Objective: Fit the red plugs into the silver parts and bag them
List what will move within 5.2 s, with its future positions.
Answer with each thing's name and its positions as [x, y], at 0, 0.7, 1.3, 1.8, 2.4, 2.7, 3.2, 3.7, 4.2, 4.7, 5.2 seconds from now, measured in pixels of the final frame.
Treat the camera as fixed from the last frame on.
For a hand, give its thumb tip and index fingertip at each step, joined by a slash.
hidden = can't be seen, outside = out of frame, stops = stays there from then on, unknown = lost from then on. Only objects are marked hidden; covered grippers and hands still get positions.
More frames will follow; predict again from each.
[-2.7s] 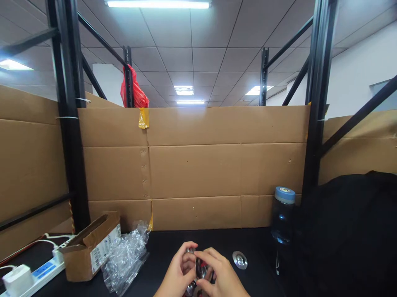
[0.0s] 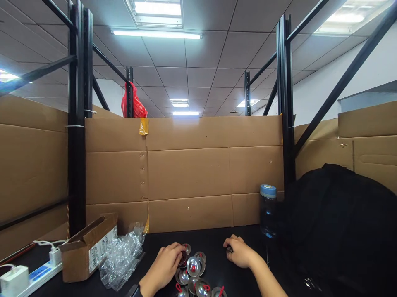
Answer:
silver metal disc: [182, 258] [172, 261] [202, 233] hidden hidden hidden [221, 227] [231, 245] [231, 248] [233, 253] [233, 253]
small red plug: hidden hidden hidden hidden hidden hidden [173, 239] [167, 249] hidden hidden hidden
left hand: [182, 253]/[188, 253] [170, 255]/[174, 257] [196, 238]/[200, 234] [196, 231]/[201, 227] [199, 225]/[199, 222] [198, 226]/[197, 222] [169, 242]/[172, 241] [167, 248]/[172, 246] [181, 258]/[182, 261] [180, 255]/[182, 258] [179, 245]/[181, 249]
right hand: [231, 257]/[224, 250] [230, 255]/[223, 245] [192, 250]/[194, 242] [194, 242]/[198, 242] [197, 219]/[196, 226] [193, 225]/[192, 228] [216, 234]/[214, 224] [230, 253]/[227, 244] [233, 260]/[228, 248] [234, 255]/[232, 250] [222, 246]/[218, 243]

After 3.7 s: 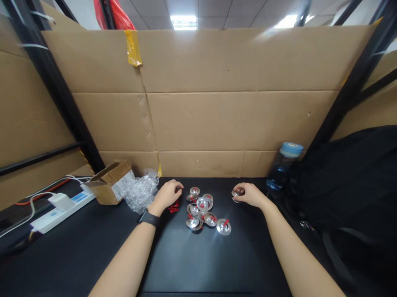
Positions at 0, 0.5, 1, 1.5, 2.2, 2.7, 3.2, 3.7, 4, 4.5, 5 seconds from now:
silver metal disc: [238, 192] [238, 194] [238, 198] [240, 199] [243, 200] hidden hidden hidden hidden hidden hidden
silver metal disc: hidden hidden [192, 197] [191, 194] [214, 200] [236, 189] [241, 198] [242, 200] [245, 205] stops
silver metal disc: [195, 191] [195, 191] [195, 191] [195, 191] [195, 191] [195, 191] [195, 191] [195, 191] [194, 195] [206, 202] [211, 195]
small red plug: hidden hidden hidden hidden [208, 197] [181, 195] [177, 206] hidden hidden hidden hidden
small red plug: hidden hidden hidden [196, 191] [196, 191] [196, 191] [196, 191] hidden hidden hidden [212, 191]
left hand: [180, 190]/[184, 189] [192, 198]/[193, 200] [191, 196]/[193, 198] [191, 189]/[192, 192] [211, 194]/[208, 197] [180, 196]/[183, 197] [174, 207]/[178, 207] [193, 193]/[202, 191] [192, 190]/[195, 193] [207, 199]/[211, 200] [202, 190]/[206, 187]
right hand: [236, 198]/[234, 191] [238, 203]/[234, 194] [239, 199]/[238, 196] [230, 193]/[227, 191] [209, 207]/[204, 191] [230, 196]/[228, 187] [239, 204]/[234, 195] [242, 203]/[238, 197] [233, 194]/[229, 190] [210, 206]/[209, 202] [213, 202]/[217, 196]

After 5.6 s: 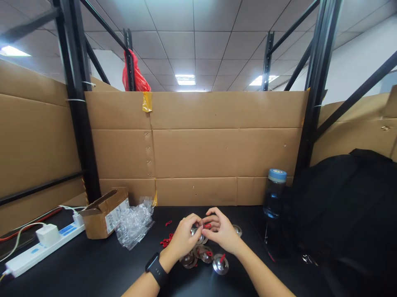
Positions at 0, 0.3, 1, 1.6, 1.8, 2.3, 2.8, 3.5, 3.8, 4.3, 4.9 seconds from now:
silver metal disc: [207, 226] [211, 220] hidden hidden hidden [234, 230] [234, 230] [234, 230] [234, 230] hidden hidden
silver metal disc: [198, 236] [198, 236] [198, 236] [195, 236] [194, 236] [201, 232] [201, 227] [203, 228] [201, 231] [234, 223] [234, 227]
small red plug: [197, 239] [197, 239] [197, 239] [199, 238] [199, 237] [201, 236] [198, 222] [204, 230] [200, 231] [168, 225] hidden
left hand: [201, 228]/[202, 229] [195, 225]/[195, 227] [188, 228]/[192, 225] [197, 239]/[196, 240] [198, 237]/[196, 241] [196, 217]/[197, 224] [197, 214]/[201, 222] [205, 231]/[205, 229] [196, 230]/[198, 232] [166, 225]/[167, 228] [176, 225]/[177, 228]
right hand: [203, 233]/[208, 217] [208, 227]/[210, 216] [230, 229]/[226, 220] [218, 234]/[213, 227] [217, 234]/[212, 229] [204, 238]/[202, 217] [200, 235]/[198, 216] [204, 239]/[200, 216] [205, 240]/[200, 224] [234, 228]/[231, 221] [234, 235]/[231, 226]

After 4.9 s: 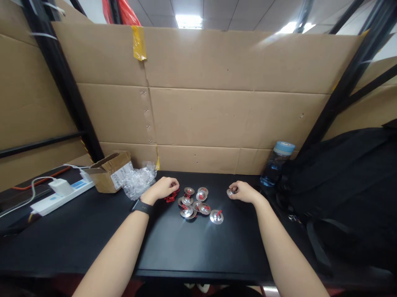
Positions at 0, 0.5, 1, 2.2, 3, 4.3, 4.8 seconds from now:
silver metal disc: [189, 191] [191, 192] [190, 188] [220, 180] [233, 192] hidden [232, 195]
silver metal disc: hidden hidden hidden hidden hidden [199, 191] [209, 191]
small red plug: hidden hidden [195, 189] [180, 180] hidden hidden hidden
left hand: [179, 186]/[179, 189] [190, 190]/[193, 193] [191, 186]/[192, 187] [178, 177]/[176, 183] [197, 198]/[202, 198] [203, 190]/[204, 192] [203, 189]/[204, 191]
right hand: [231, 197]/[229, 190] [231, 197]/[228, 190] [224, 191]/[220, 182] [218, 187]/[217, 177] [233, 198]/[230, 190] [222, 190]/[221, 187] [201, 199]/[201, 186]

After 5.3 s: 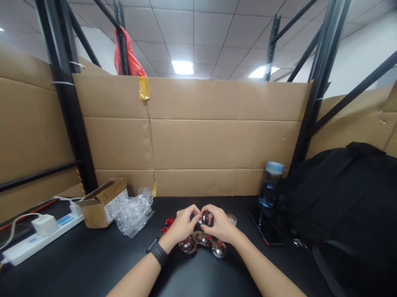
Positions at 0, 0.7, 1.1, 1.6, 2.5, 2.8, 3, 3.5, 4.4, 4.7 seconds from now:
silver metal disc: [206, 218] [231, 218] [229, 217] [229, 220] hidden hidden hidden hidden hidden hidden
silver metal disc: hidden [187, 229] [187, 229] [190, 224] [204, 221] [204, 214] [206, 215] [204, 218] [205, 221] [212, 213]
small red plug: hidden hidden hidden hidden hidden [209, 214] [209, 216] [201, 217] [198, 218] [188, 213]
left hand: [200, 214]/[200, 216] [165, 215]/[168, 216] [182, 222]/[187, 221] [192, 220]/[192, 222] [203, 218]/[206, 216] [198, 214]/[199, 214] [201, 219]/[203, 216] [198, 220]/[200, 219] [196, 220]/[197, 219] [184, 213]/[184, 212]
right hand: [204, 225]/[202, 217] [232, 221]/[234, 215] [229, 223]/[229, 216] [222, 213]/[223, 209] [204, 231]/[199, 216] [206, 223]/[202, 207] [206, 225]/[200, 208] [208, 226]/[199, 212] [210, 229]/[200, 220] [214, 220]/[211, 213]

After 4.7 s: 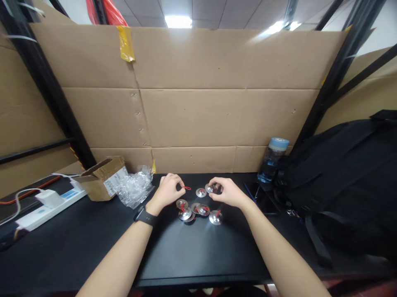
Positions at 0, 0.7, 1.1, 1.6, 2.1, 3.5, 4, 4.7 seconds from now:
silver metal disc: [210, 188] [228, 191] [228, 192] hidden hidden [229, 193] [229, 193] hidden
silver metal disc: [201, 192] [201, 192] [201, 192] [201, 192] [199, 182] [203, 194] [201, 195] [229, 185]
small red plug: [187, 188] [173, 192] hidden hidden hidden hidden hidden hidden
small red plug: [201, 192] [201, 192] [201, 192] [201, 192] [202, 183] hidden [197, 195] [175, 193]
left hand: [183, 188]/[183, 188] [173, 190]/[169, 193] [174, 184]/[170, 189] [180, 187]/[177, 192] [190, 188]/[193, 186] [197, 194]/[198, 197] [196, 195]/[196, 195] [172, 193]/[171, 194]
right hand: [212, 195]/[209, 188] [228, 193]/[230, 190] [229, 198]/[230, 192] [211, 194]/[207, 191] [208, 189]/[200, 179] [196, 207]/[194, 188] [198, 207]/[197, 191] [225, 192]/[227, 187]

